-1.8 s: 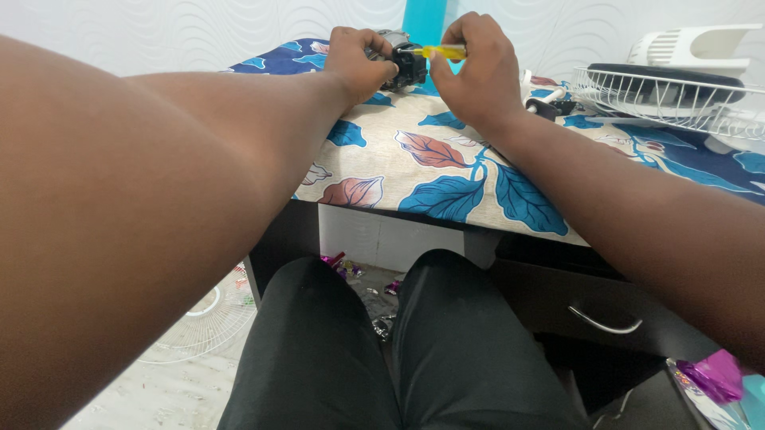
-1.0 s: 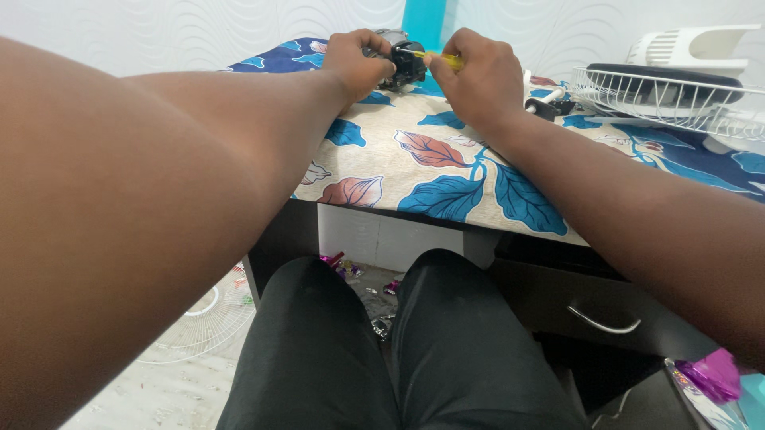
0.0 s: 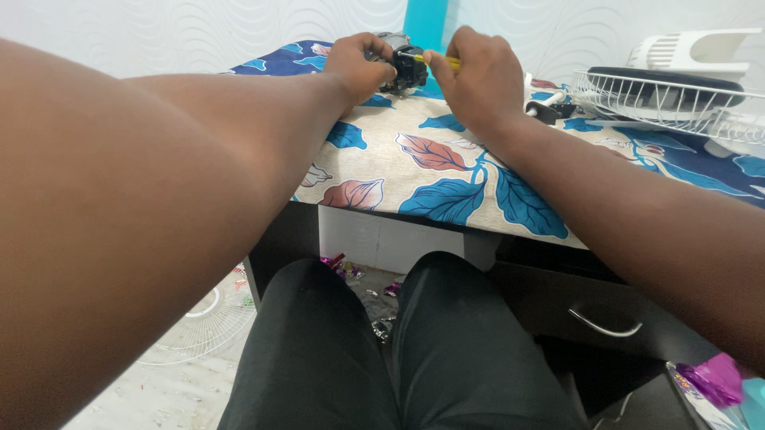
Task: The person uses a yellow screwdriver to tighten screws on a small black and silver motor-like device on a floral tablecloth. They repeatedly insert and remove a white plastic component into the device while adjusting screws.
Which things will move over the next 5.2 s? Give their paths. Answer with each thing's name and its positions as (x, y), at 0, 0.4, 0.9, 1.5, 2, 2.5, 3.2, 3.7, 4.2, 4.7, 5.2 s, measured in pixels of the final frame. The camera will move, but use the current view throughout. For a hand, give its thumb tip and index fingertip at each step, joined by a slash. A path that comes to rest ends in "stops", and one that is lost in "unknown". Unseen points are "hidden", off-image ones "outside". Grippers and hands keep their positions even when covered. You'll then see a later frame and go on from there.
left hand: (392, 75)/(391, 59) (391, 76)/(391, 59) (390, 76)/(391, 60) (391, 77)/(391, 60) (390, 77)/(390, 62) (392, 77)/(391, 61) (392, 78)/(390, 61) (393, 79)/(391, 61) (397, 76)/(391, 61) (407, 86)/(386, 60) (407, 91)/(386, 58)

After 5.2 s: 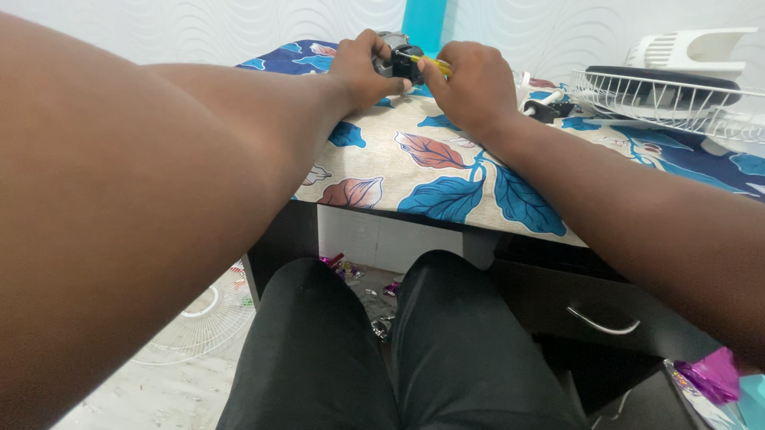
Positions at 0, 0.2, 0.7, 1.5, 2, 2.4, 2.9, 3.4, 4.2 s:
right hand: (422, 64)/(442, 70) (421, 68)/(437, 50) (427, 70)/(438, 63) (423, 62)/(440, 70) (420, 67)/(434, 62) (419, 64)/(434, 68) (423, 62)/(440, 64) (423, 70)/(436, 55) (421, 61)/(438, 69)

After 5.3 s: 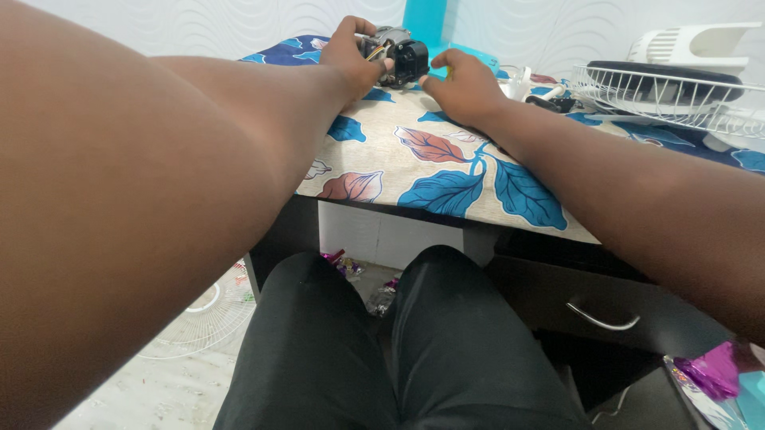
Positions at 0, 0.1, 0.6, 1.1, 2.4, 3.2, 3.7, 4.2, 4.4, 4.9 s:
yellow screwdriver: (445, 77) (446, 79) hidden hidden (413, 67) (410, 69) (413, 59) (426, 52) (420, 56) (433, 49)
left hand: (389, 64)/(370, 32) (389, 65)/(371, 35) (393, 66)/(372, 35) (391, 68)/(375, 40) (371, 40)/(363, 51) (374, 41)/(365, 52) (374, 43)/(365, 50) (378, 45)/(366, 51) (382, 50)/(370, 54) (387, 48)/(377, 49)
right hand: (425, 84)/(438, 65) (415, 92)/(434, 73) (402, 90)/(435, 100) (406, 86)/(434, 86) (408, 73)/(411, 59) (400, 73)/(401, 61) (407, 64)/(410, 45) (409, 68)/(435, 68) (410, 78)/(433, 61) (419, 58)/(432, 61)

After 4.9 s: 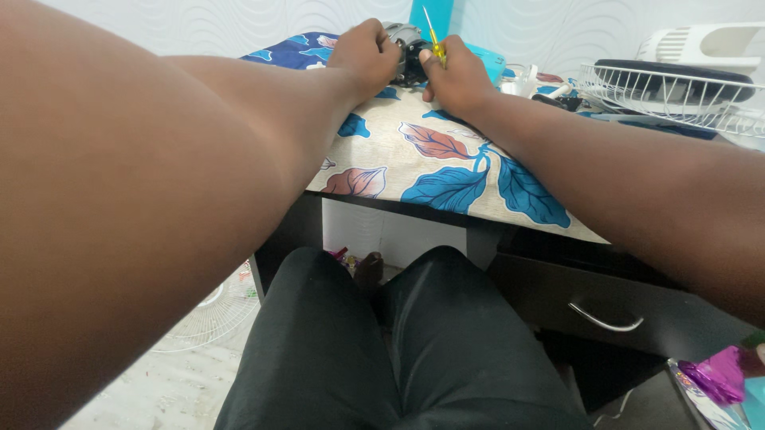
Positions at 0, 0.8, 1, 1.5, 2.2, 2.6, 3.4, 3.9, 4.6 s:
yellow screwdriver: (438, 47) (432, 51) (434, 56) (439, 38) (441, 37) (441, 39) (428, 61) (434, 57) (452, 54)
black and silver fan motor: (404, 53) (402, 52) (402, 52) (402, 27) (399, 23) (398, 26) (392, 39) (392, 48) (390, 46)
left hand: (392, 45)/(382, 46) (396, 55)/(375, 31) (394, 57)/(373, 29) (393, 52)/outside (402, 52)/outside (408, 50)/(378, 1) (393, 77)/(357, 32) (391, 85)/(356, 18) (396, 70)/(362, 25)
right hand: (424, 55)/(437, 58) (419, 61)/(437, 57) (419, 64)/(436, 56) (424, 53)/(443, 33) (432, 53)/(445, 30) (430, 57)/(445, 33) (428, 79)/(428, 60) (427, 71)/(439, 63) (430, 65)/(455, 57)

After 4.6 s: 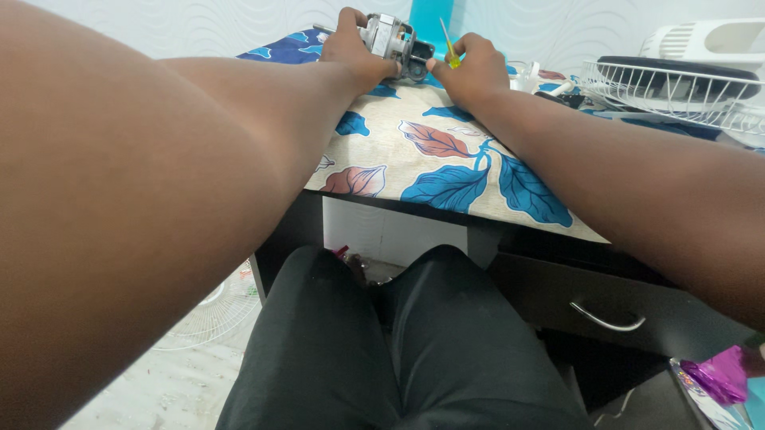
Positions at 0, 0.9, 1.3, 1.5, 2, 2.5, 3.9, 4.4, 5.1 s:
yellow screwdriver: (452, 53) (440, 93) stops
white plastic pin with black cover: (553, 94) (553, 94) hidden hidden hidden (487, 48) (469, 56) (464, 54) (453, 67)
left hand: (396, 69)/(361, 23) (384, 62)/(357, 14) (384, 62)/(356, 14) (384, 62)/(354, 13) (384, 60)/(356, 11) (385, 58)/(358, 15) (397, 54)/(373, 5) (396, 58)/(381, 18) (401, 50)/(390, 9)
right hand: (429, 64)/(455, 56) (465, 71)/(463, 66) (518, 72)/(560, 47) (508, 86)/(571, 49) (511, 55)/(547, 12) (477, 51)/outside (456, 65)/(487, 26) (452, 63)/(486, 24) (432, 73)/(452, 42)

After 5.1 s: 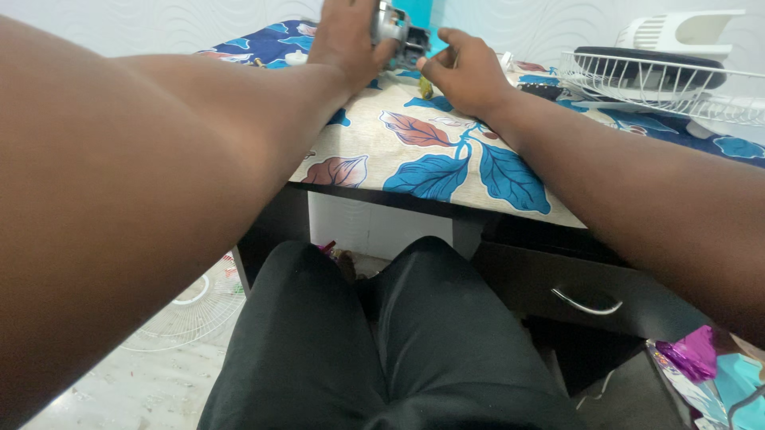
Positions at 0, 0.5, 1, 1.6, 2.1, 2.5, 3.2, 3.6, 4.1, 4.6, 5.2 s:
black and silver fan motor: (391, 31) (395, 36) (394, 36) (393, 30) (385, 32) (385, 36) (384, 46) (380, 50) (379, 40) stops
white plastic pin with black cover: (442, 57) (438, 51) (436, 47) (430, 39) (424, 43) (434, 48) (429, 53) (421, 55) stops
left hand: (391, 41)/outside (399, 53)/(379, 9) (407, 68)/(382, 15) (398, 73)/(373, 12) (402, 68)/(359, 19) (400, 70)/(354, 12) (343, 30)/(333, 15) (299, 63)/(273, 37) (309, 65)/(275, 49) (286, 61)/(288, 60) (295, 66)/(281, 52)
right hand: (422, 65)/(442, 33) (419, 74)/(441, 62) (424, 71)/(439, 46) (428, 55)/(436, 23) (420, 58)/(421, 24) (411, 53)/(428, 30) (406, 62)/(426, 38) (405, 68)/(424, 40) (400, 45)/(408, 38) (327, 77)/(328, 71) (320, 81)/(314, 71)

